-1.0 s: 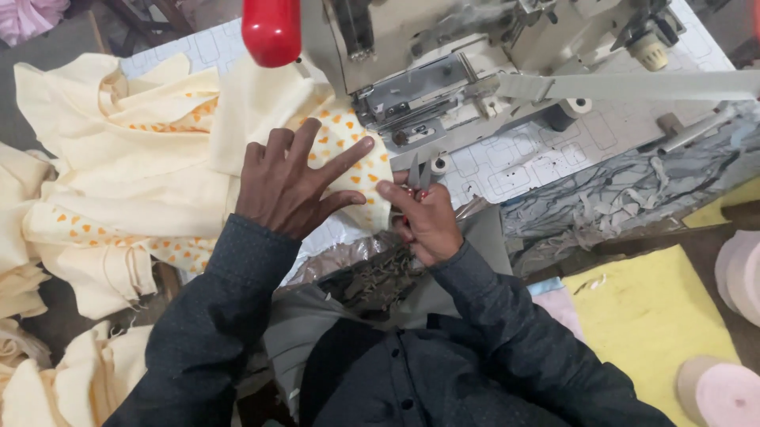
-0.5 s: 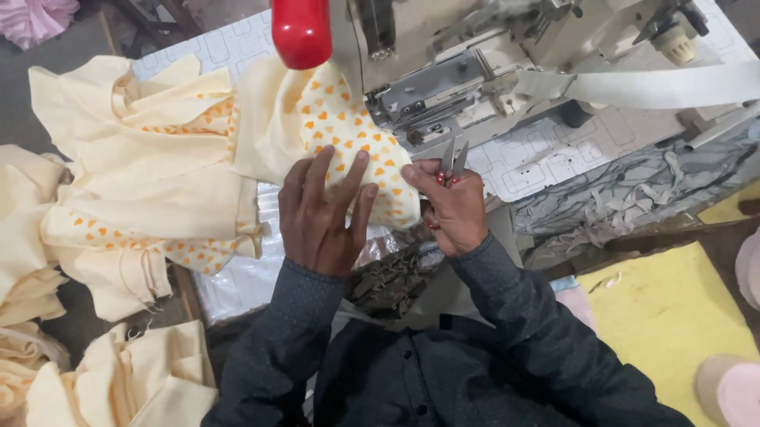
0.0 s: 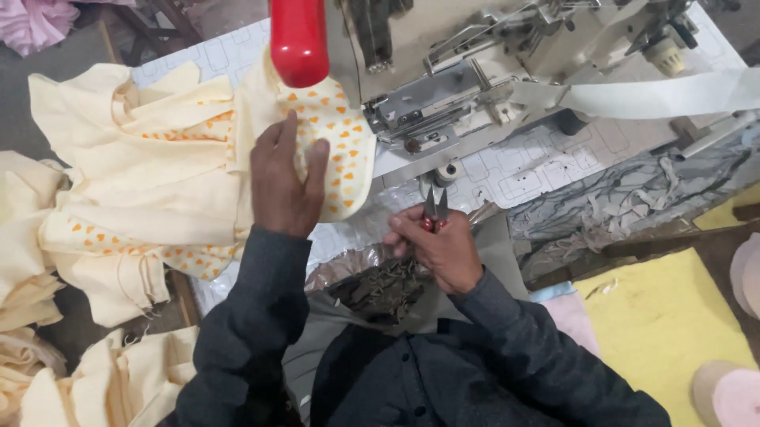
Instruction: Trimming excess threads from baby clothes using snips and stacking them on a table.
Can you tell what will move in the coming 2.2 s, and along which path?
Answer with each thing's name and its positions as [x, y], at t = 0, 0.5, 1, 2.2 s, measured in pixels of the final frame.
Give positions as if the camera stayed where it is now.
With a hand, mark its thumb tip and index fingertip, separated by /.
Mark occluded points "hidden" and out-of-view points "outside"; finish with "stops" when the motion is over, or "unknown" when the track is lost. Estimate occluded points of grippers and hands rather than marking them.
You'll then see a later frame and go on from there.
red-handled thread snips: [435, 211] [355, 276] [370, 264] [437, 183]
cream baby garment with orange hearts: [315, 140] [265, 115] stops
cream baby garment with orange hearts: [142, 219] [142, 219] [148, 218] [349, 216]
left hand: [322, 140]/[295, 107] [174, 199]/[170, 174] [116, 155]/[115, 155] [337, 129]/[341, 120]
right hand: [387, 220]/[388, 219] [341, 289]/[326, 279] [348, 274]/[334, 265] [403, 191]/[405, 196]

